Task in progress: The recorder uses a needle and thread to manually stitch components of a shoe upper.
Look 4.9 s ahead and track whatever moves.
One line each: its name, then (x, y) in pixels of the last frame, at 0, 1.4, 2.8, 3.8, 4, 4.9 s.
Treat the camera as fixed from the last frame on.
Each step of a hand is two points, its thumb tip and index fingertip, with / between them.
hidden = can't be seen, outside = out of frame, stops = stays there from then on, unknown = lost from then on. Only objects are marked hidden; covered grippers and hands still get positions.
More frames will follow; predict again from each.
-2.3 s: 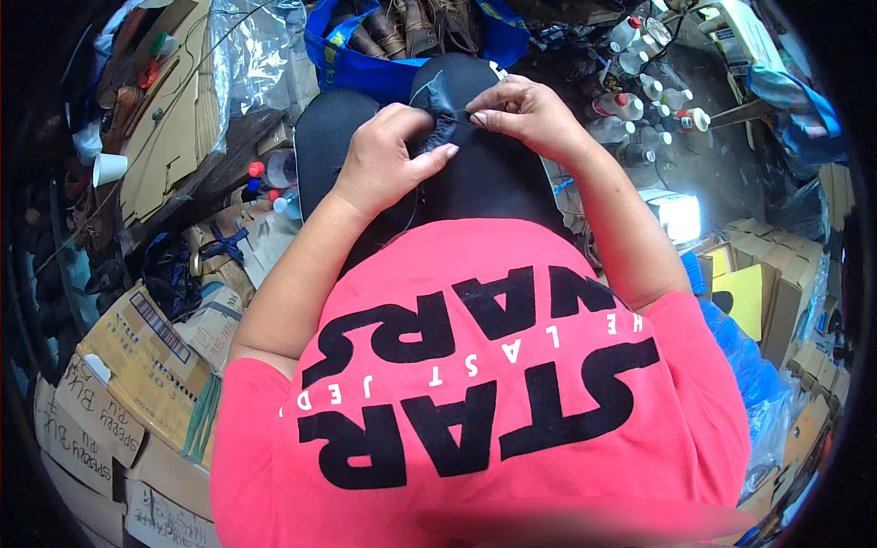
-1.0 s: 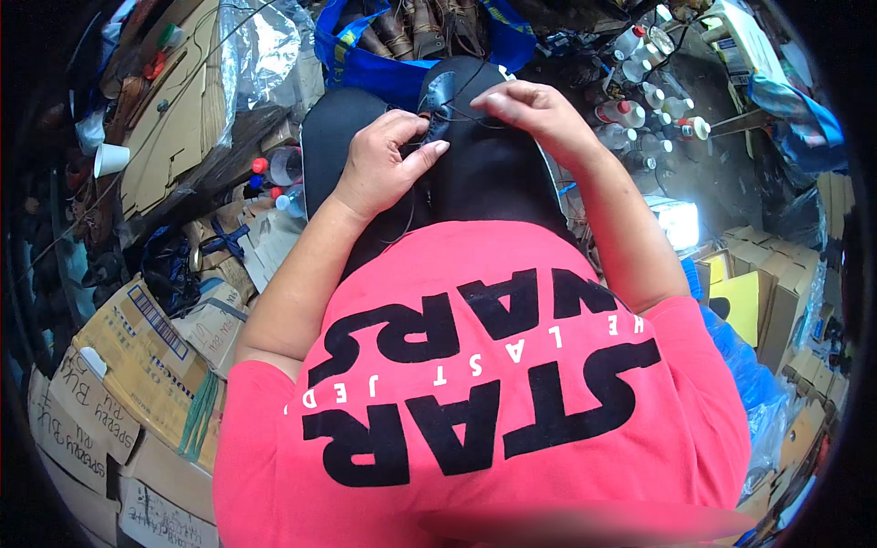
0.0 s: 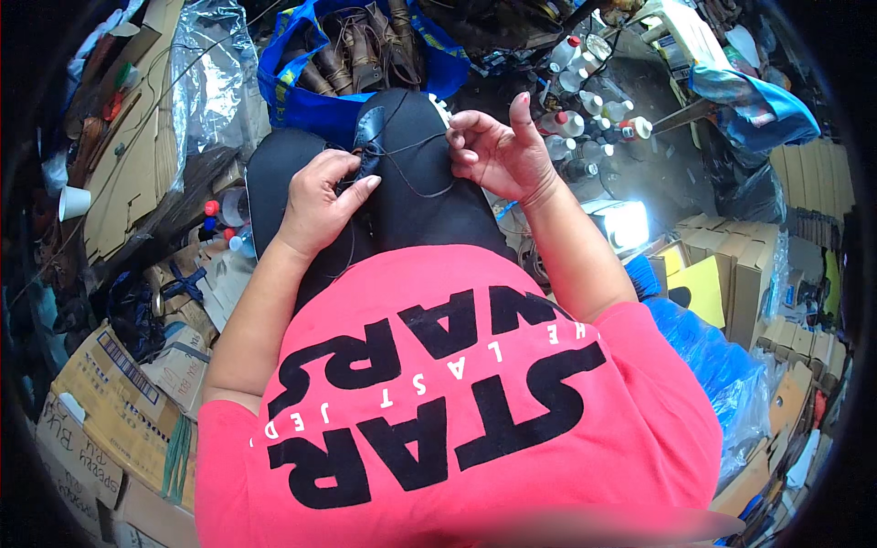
sewing needle with dark thread: (444, 134) (428, 133) (428, 137) (405, 204) (393, 151) (412, 133)
left hand: (372, 182)/(356, 168) (378, 184)/(361, 170) (395, 184)/(395, 145) (389, 208)/(401, 203) (367, 173)/(364, 158) (384, 182)/(373, 164)
right hand: (532, 94)/(455, 120) outside (466, 122)/(451, 154) (401, 210)/(407, 221) (397, 161)/(422, 154) (411, 148)/(409, 142)

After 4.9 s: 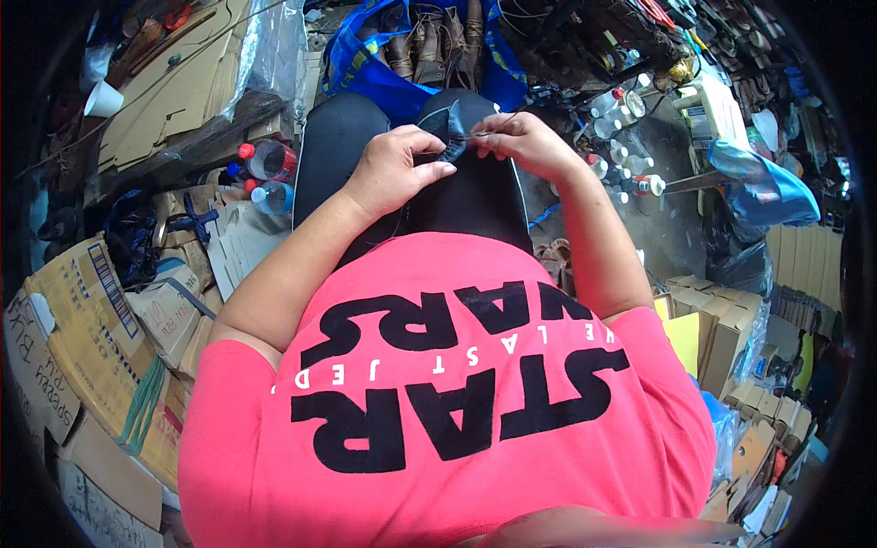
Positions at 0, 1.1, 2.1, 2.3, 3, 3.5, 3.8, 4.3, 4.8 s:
dark leather shoe upper: (445, 134) (441, 129) (458, 146) (458, 146) (450, 152) (449, 167) (440, 154) (445, 156) (448, 155)
sewing needle with dark thread: (480, 134) (460, 145) (495, 148) (495, 148) (480, 140) (493, 170) (527, 134) (485, 149) (484, 147)
left hand: (447, 170)/(439, 151) (444, 176)/(444, 155) (435, 177)/(443, 155) (438, 176)/(443, 154) (464, 128)/(471, 115) (485, 150)/(482, 145) (471, 135)/(475, 132) (464, 141)/(477, 139) (471, 140)/(483, 138)
right hand: (475, 147)/(472, 142) (461, 146)/(466, 152) (473, 129)/(482, 141) (472, 128)/(477, 141) (497, 145)/(502, 145) (502, 180)/(518, 183) (538, 159)/(548, 171) (516, 162)/(498, 147) (509, 159)/(498, 146)

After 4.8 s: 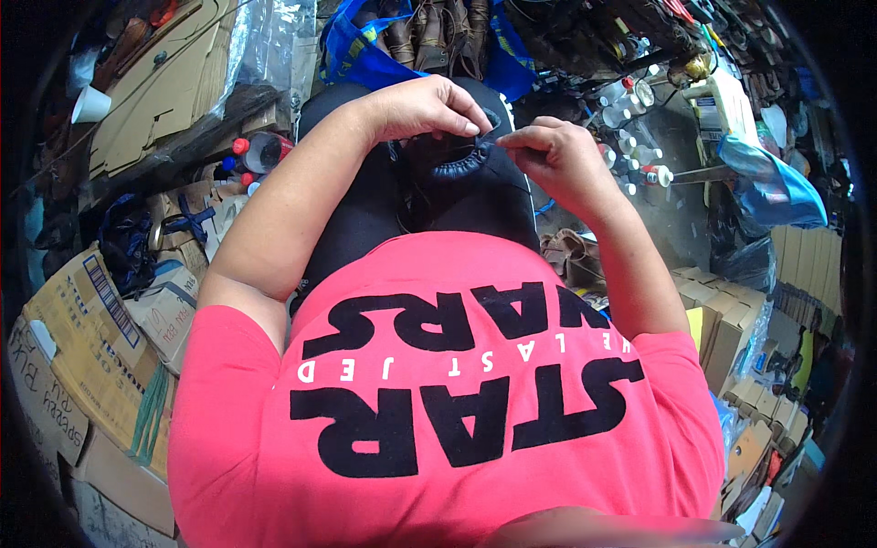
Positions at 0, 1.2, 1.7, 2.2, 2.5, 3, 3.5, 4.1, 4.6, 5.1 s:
dark leather shoe upper: (454, 153) (457, 152) (463, 148) (451, 142) (445, 142) (461, 143) stops
sewing needle with dark thread: (492, 142) (485, 143) (484, 142) (344, 85) (330, 89) (468, 133) (475, 135) (481, 137) stops
left hand: (478, 135)/(490, 132) (481, 140)/(494, 136) (457, 139)/(445, 119) (313, 84)/(313, 94) (266, 110)/(298, 83) (434, 138)/(445, 127) (449, 143)/(457, 132) (461, 143)/(468, 131) (456, 141)/(463, 127) (462, 141)/(458, 134)
right hand: (518, 157)/(506, 142) (518, 151)/(500, 143) (516, 139)/(503, 129) (486, 125)/(498, 136) (488, 134)/(499, 122) (524, 160)/(497, 139) (531, 147)/(496, 134) (515, 148)/(493, 133) (504, 151)/(489, 128) (498, 137)/(506, 134)

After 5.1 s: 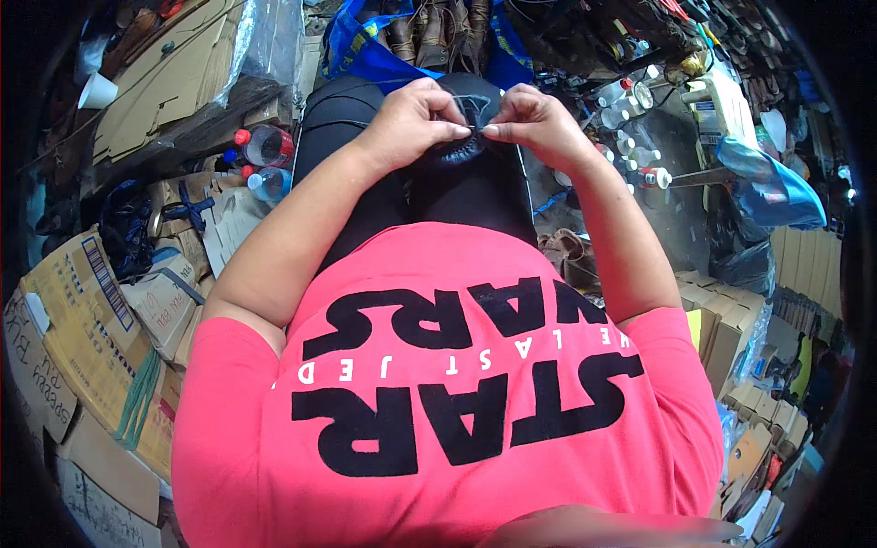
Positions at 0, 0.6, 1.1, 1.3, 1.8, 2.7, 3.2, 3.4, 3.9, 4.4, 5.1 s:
dark leather shoe upper: (463, 132) (468, 130) (459, 131) (448, 131) (447, 127) (445, 133) (452, 136) (451, 139) stops
sewing needle with dark thread: (478, 130) (532, 109) (486, 121) (527, 128) (470, 142) (537, 137) (495, 114) (492, 118) (493, 133) (491, 137) (485, 127)
left hand: (459, 131)/(455, 125) (460, 126)/(462, 120) (435, 129)/(438, 123) (349, 128)/(352, 125) (423, 165)/(425, 173) (320, 135)/(317, 144) (465, 123)/(470, 93) (472, 126)/(471, 108) (477, 130)/(481, 124) (477, 130)/(484, 126) (468, 140)/(482, 133)
right hand: (494, 129)/(502, 126) (553, 102)/(555, 103) (505, 131)/(505, 126) (544, 129)/(545, 127) (485, 126)/(482, 126) (554, 144)/(555, 154) (523, 118)/(512, 108) (514, 119)/(506, 112) (509, 136)/(503, 129) (502, 144)/(499, 134) (506, 138)/(493, 134)

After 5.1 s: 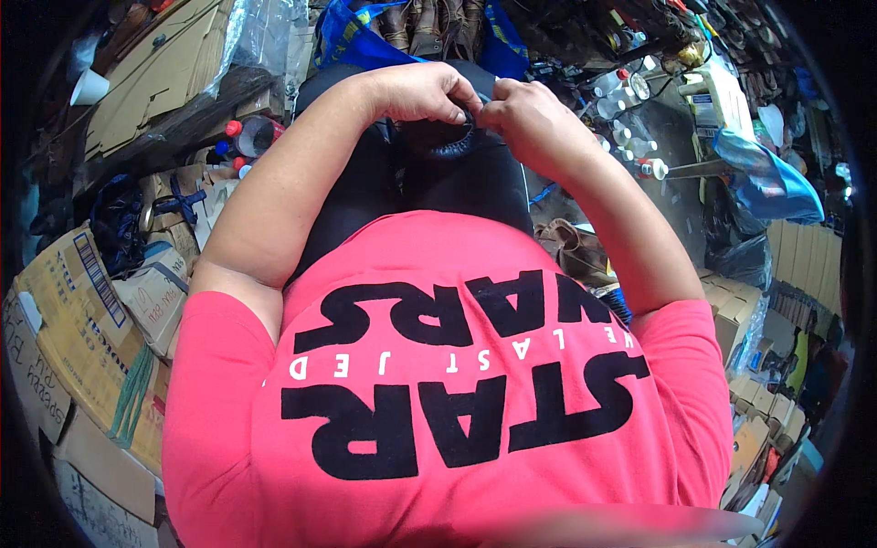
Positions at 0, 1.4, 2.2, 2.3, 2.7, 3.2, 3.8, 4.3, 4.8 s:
dark leather shoe upper: (441, 132) (437, 120) (453, 118) (454, 119) (436, 123) (434, 121) (438, 121) (438, 122) (450, 124)
sewing needle with dark thread: (480, 114) (507, 126) (497, 130) (497, 130) (476, 113) (553, 105) (479, 114) (473, 115) (485, 117)
left hand: (462, 127)/(476, 120) (329, 47)/(341, 53) (439, 154)/(441, 131) (438, 152)/(440, 129) (468, 100)/(471, 91) (476, 102)/(472, 98) (459, 107)/(474, 104) (458, 109)/(473, 108) (477, 111)/(484, 109)
right hand: (501, 125)/(488, 121) (565, 123)/(554, 128) (471, 101)/(479, 115) (469, 100)/(478, 115) (471, 104)/(482, 129) (557, 127)/(558, 148) (514, 133)/(493, 114) (506, 134)/(489, 115) (511, 128)/(493, 115)

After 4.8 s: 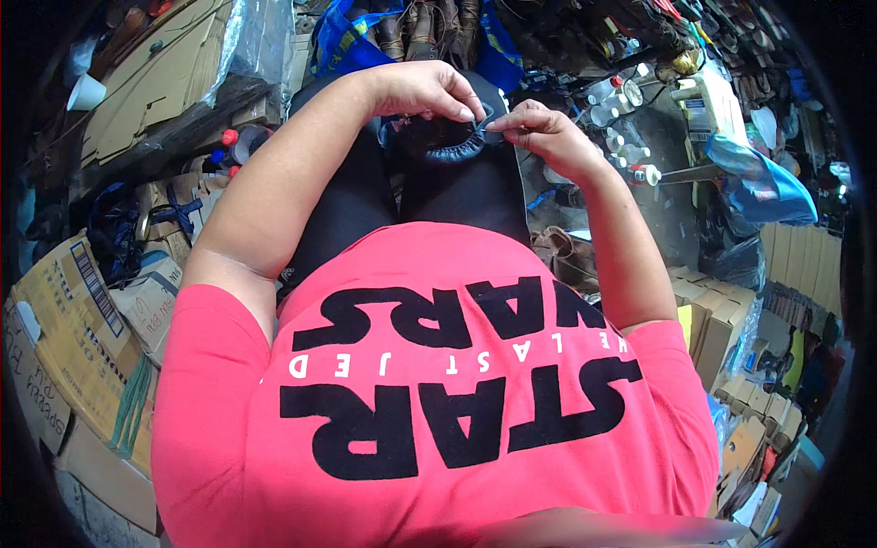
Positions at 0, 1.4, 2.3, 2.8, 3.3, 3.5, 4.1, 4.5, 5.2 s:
sewing needle with dark thread: (481, 129) (461, 125) (473, 130) (476, 125) (487, 117) (502, 120) (499, 115) (470, 125) (491, 121)
left hand: (473, 123)/(480, 121) (433, 131)/(447, 123) (445, 131)/(464, 123) (453, 129)/(458, 116) (441, 124)/(434, 121) (441, 126)/(439, 122) (451, 121)/(452, 117) (432, 125)/(431, 121) (368, 132)/(374, 127)
right hand: (506, 139)/(489, 126) (508, 140)/(485, 128) (502, 148)/(483, 131) (487, 137)/(478, 120) (497, 124)/(501, 116) (500, 132)/(497, 121) (525, 97)/(529, 84) (496, 131)/(492, 124) (520, 129)/(518, 128)

